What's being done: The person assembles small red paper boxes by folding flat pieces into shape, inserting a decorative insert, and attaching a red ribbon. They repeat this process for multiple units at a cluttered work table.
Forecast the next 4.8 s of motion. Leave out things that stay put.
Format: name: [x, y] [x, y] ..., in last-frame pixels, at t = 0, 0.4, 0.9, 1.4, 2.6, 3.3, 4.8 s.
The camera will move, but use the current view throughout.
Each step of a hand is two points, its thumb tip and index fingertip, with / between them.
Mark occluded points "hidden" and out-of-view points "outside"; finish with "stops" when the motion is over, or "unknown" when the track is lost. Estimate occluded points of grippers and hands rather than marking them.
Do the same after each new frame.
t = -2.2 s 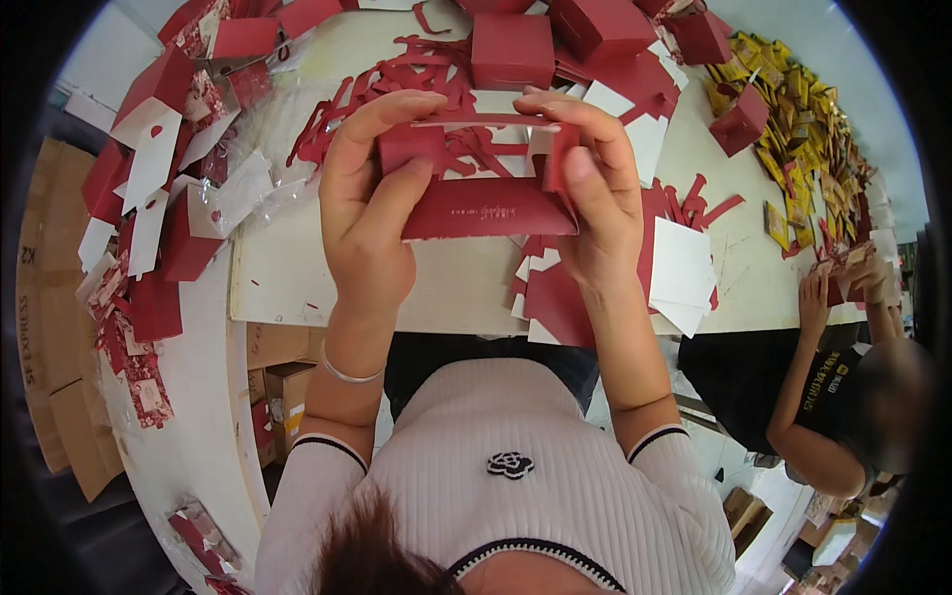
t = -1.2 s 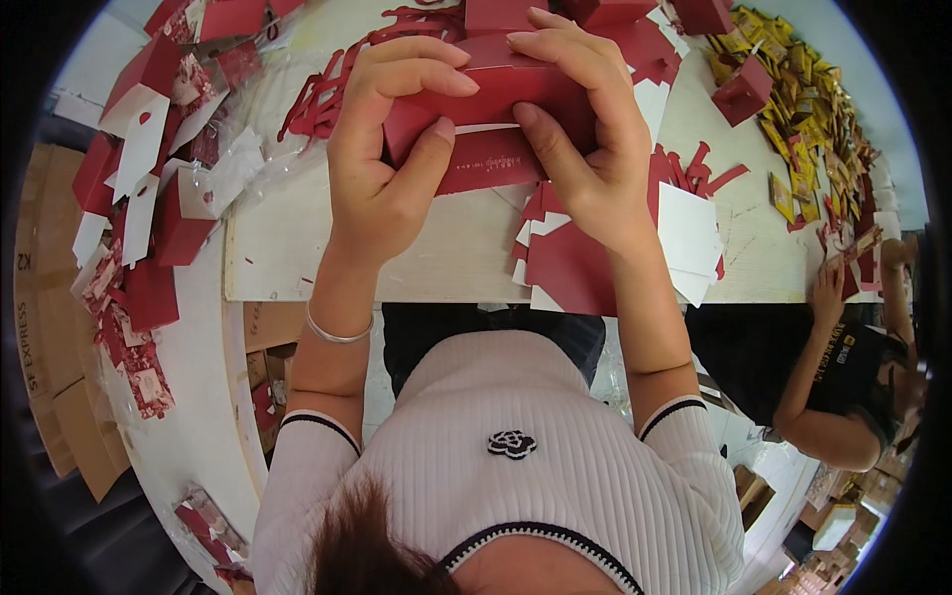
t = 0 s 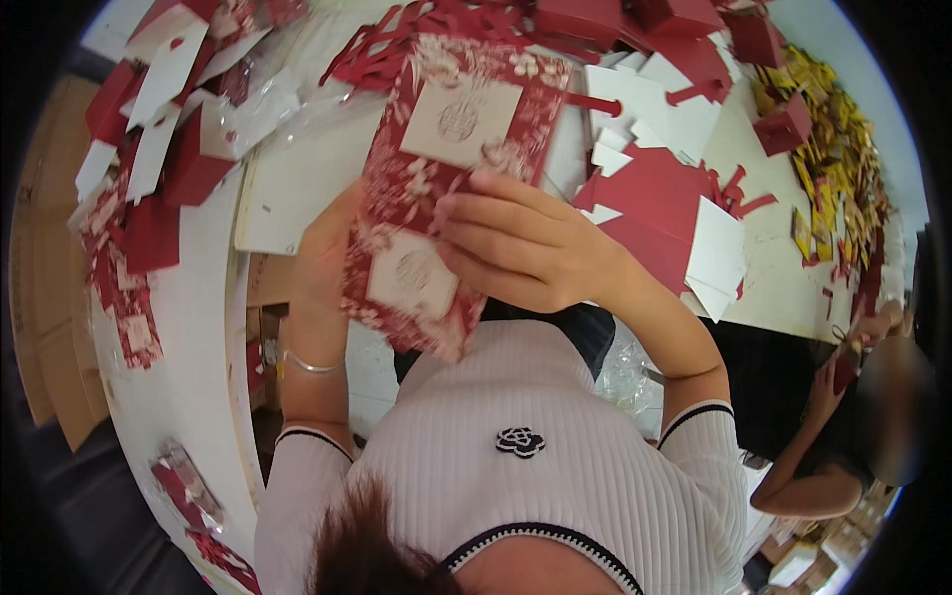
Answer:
red floral paper box: [446, 186] [449, 165] [485, 154] [485, 157] [485, 157] [485, 157] [514, 167]
red ribbon strip: [696, 92] [696, 92] [671, 91] [616, 107] [546, 193] [524, 196] [534, 148]
left hand: [320, 176]/[413, 163] [427, 191]/[435, 164] [430, 166]/[451, 190] [546, 187]/[535, 137] [532, 192]/[521, 131] [488, 191]/[480, 176] [517, 205]/[509, 165]
right hand: [481, 260]/[453, 245] [491, 231]/[465, 177] [670, 99]/[668, 83] [668, 74]/[639, 57] [568, 178]/[558, 126] [546, 210]/[538, 191] [547, 157]/[534, 142]

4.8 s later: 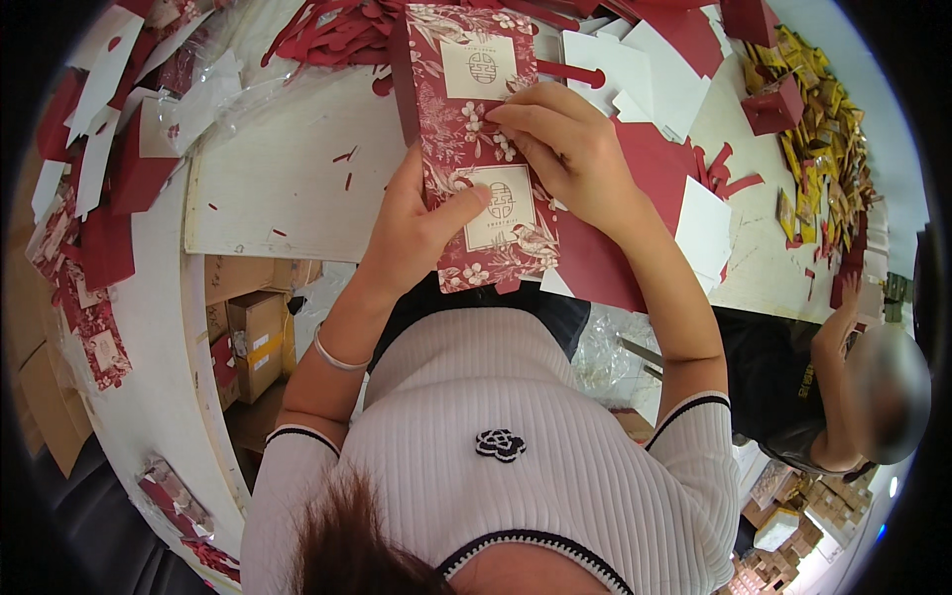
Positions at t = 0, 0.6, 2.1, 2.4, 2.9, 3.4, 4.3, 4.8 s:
red floral paper box: [479, 146] [485, 151] [474, 153] [482, 149] [475, 154] [479, 151] [821, 151] [821, 151]
red ribbon strip: [503, 125] [495, 130] [488, 132] [516, 99] [491, 107] [480, 96] hidden hidden
red floral paper box: [617, 231] [617, 231] [617, 231] [617, 231] [617, 231] [617, 231] [615, 218] [663, 154]
left hand: [483, 190]/[474, 143] [437, 142]/[463, 120] [439, 150]/[468, 149] [445, 149]/[482, 144] [450, 149]/[481, 140] [438, 168]/[452, 152] [565, 287]/[597, 211] [592, 246]/[557, 116]
right hand: [517, 134]/[503, 117] [511, 131]/[498, 123] [490, 133]/[473, 111] [501, 114]/[484, 88] [477, 125]/[450, 105] [469, 96]/[456, 73] [638, 159]/[648, 140] [767, 90]/[754, 75]

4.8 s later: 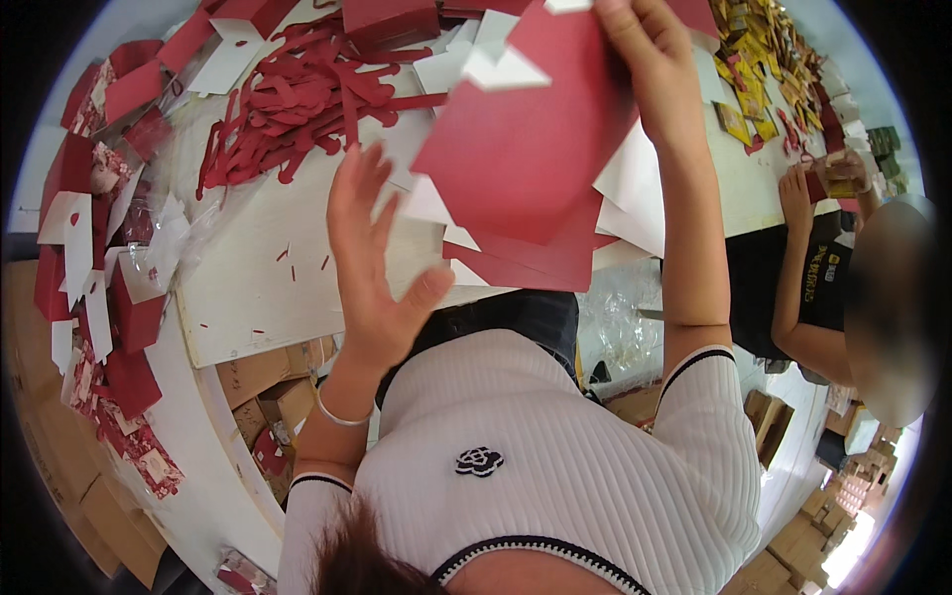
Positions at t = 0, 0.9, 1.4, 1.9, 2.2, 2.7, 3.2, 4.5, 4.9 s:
red floral paper box: [528, 134] [414, 137] [380, 133] [426, 114] [391, 138] [436, 115] [373, 44] [475, 128] [460, 130]
left hand: [460, 260]/[392, 161] [430, 353]/[400, 104] [391, 190]/[330, 50] [415, 205]/[369, 119] [366, 270]/[222, 19] [379, 214]/outside [290, 51]/outside [397, 136]/[401, 116] [408, 136]/[395, 115]
right hand: [589, 10]/[581, 3] [481, 144]/[450, 121] [432, 187]/[418, 169] [476, 155]/[478, 60] [385, 139]/[372, 69] outside/[377, 34] outside [557, 116]/[540, 81] [511, 132]/[497, 64]

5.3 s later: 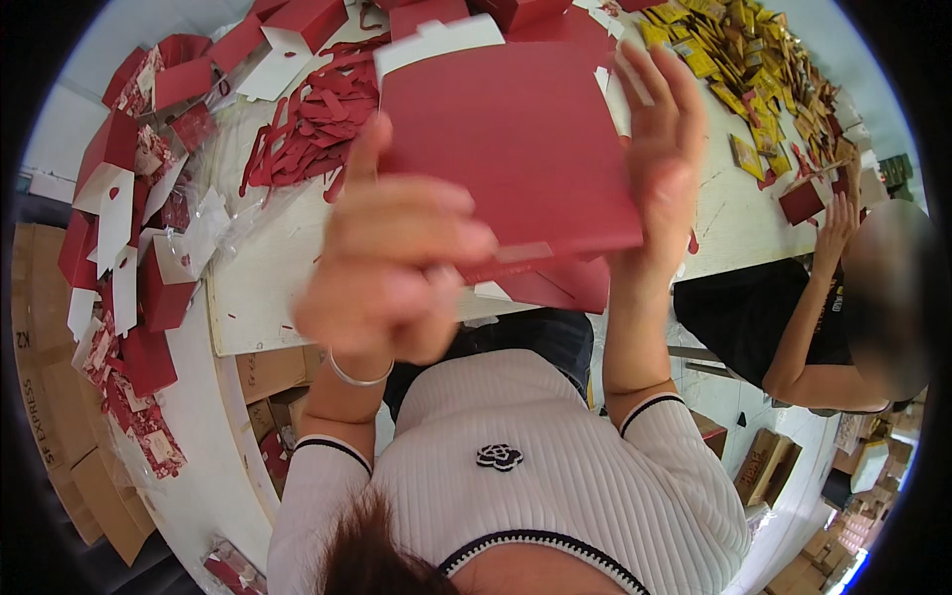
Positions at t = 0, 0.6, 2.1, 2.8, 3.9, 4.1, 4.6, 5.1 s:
red floral paper box: [506, 156] [407, 229] [379, 227] stops
red ribbon strip: hidden hidden [390, 213] [467, 338] [469, 351] [445, 253] [389, 207] [397, 208]
left hand: [457, 270]/[429, 276] [292, 202]/[346, 184] [357, 243]/[401, 251] [431, 298]/[455, 276] [368, 358]/[378, 335] [340, 303]/[360, 289] [392, 259]/[392, 235] [370, 259]/[380, 229]
right hand: [637, 174]/[625, 55] [471, 263]/[441, 278] [490, 236]/[474, 217] [480, 347]/[472, 340] [474, 359]/[465, 346] [453, 263]/[445, 251] [408, 218]/[387, 215] [393, 211]/[384, 206]

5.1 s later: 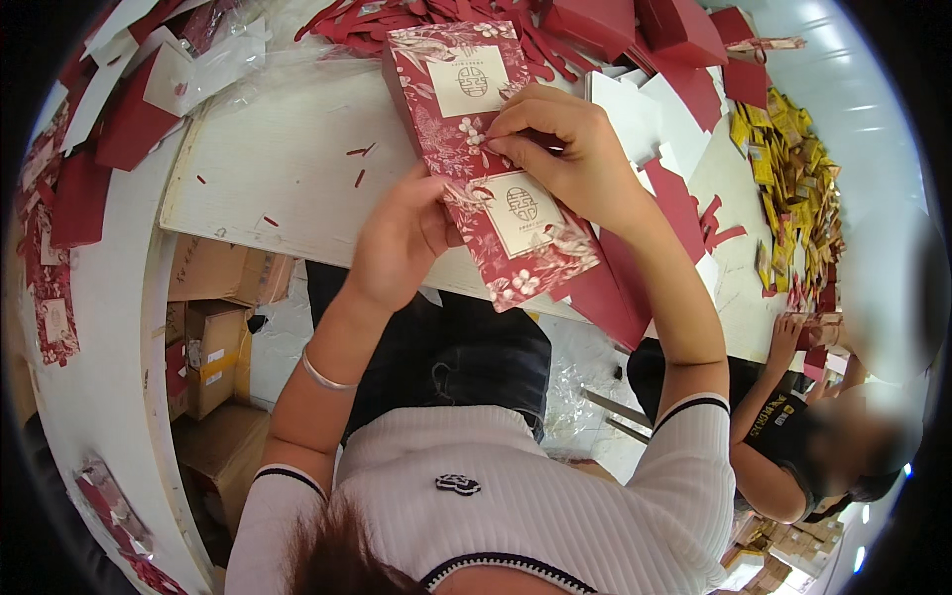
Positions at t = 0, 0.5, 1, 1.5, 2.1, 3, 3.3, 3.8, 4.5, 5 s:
red floral paper box: [485, 156] [486, 151] [498, 150] [503, 163] [659, 175] hidden hidden hidden hidden hidden
red ribbon strip: [509, 143] [515, 138] [519, 123] [554, 104] hidden hidden hidden hidden hidden hidden
red floral paper box: [647, 253] [647, 253] [647, 253] [647, 253] [647, 253] [702, 233] [688, 245] [609, 168] [633, 167] [632, 159]
left hand: [449, 181]/[475, 154] [459, 158]/[475, 155] [482, 160]/[496, 153] [469, 138]/[468, 98] [603, 15]/outside [619, 195]/[607, 138] [644, 165]/[645, 147] [584, 131]/[532, 67] [615, 100]/[595, 70] [574, 34]/[565, 4]
right hand: [502, 143]/[496, 132] [503, 134]/[496, 130] [512, 125]/[501, 115] [542, 84]/[524, 62] [731, 217]/[727, 122] [801, 213]/[797, 187] [809, 277]/[823, 222] [735, 150]/[690, 90] [712, 266]/[700, 136] [726, 43]/[706, 82]

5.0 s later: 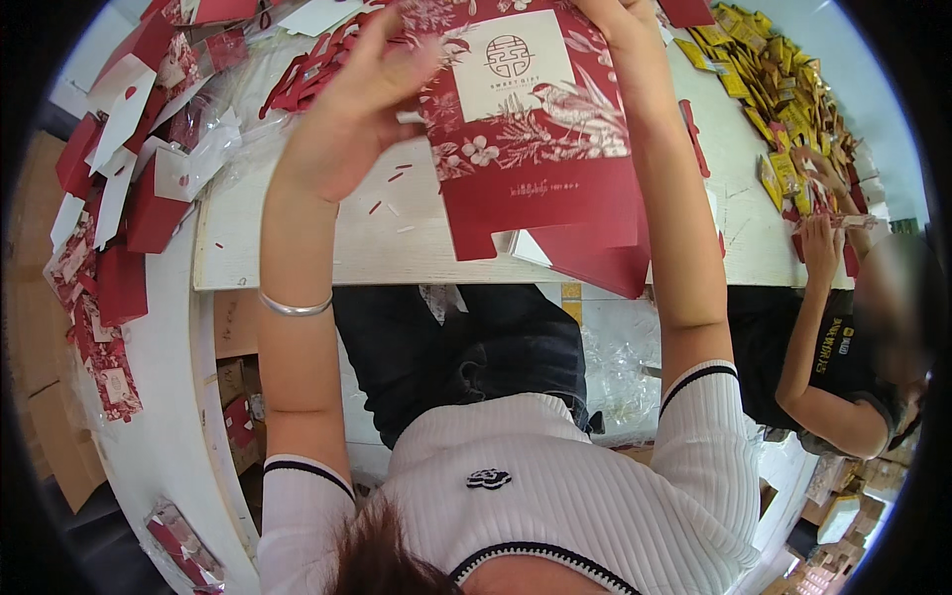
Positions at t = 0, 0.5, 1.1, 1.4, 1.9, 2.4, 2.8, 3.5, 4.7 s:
red floral paper box: [528, 112] [452, 57] [566, 72] [564, 142] [558, 128] [528, 143] [490, 143] [494, 140] [390, 188]
left hand: [406, 41]/[421, 15] [341, 60]/[374, 30] [466, 219]/[469, 192] [502, 221]/[417, 40] [494, 155]/[475, 71] [466, 164]/[441, 49] [437, 159]/[420, 107] [406, 166]/[404, 85] [328, 196]/[366, 169]
right hand: outside/[553, 12] [562, 193]/[647, 27] [669, 84]/[670, 80] [637, 83]/[619, 64] [603, 172]/[639, 57] [619, 166]/[600, 66] [544, 151]/[560, 93] [549, 169]/[578, 114] [455, 228]/[421, 202]

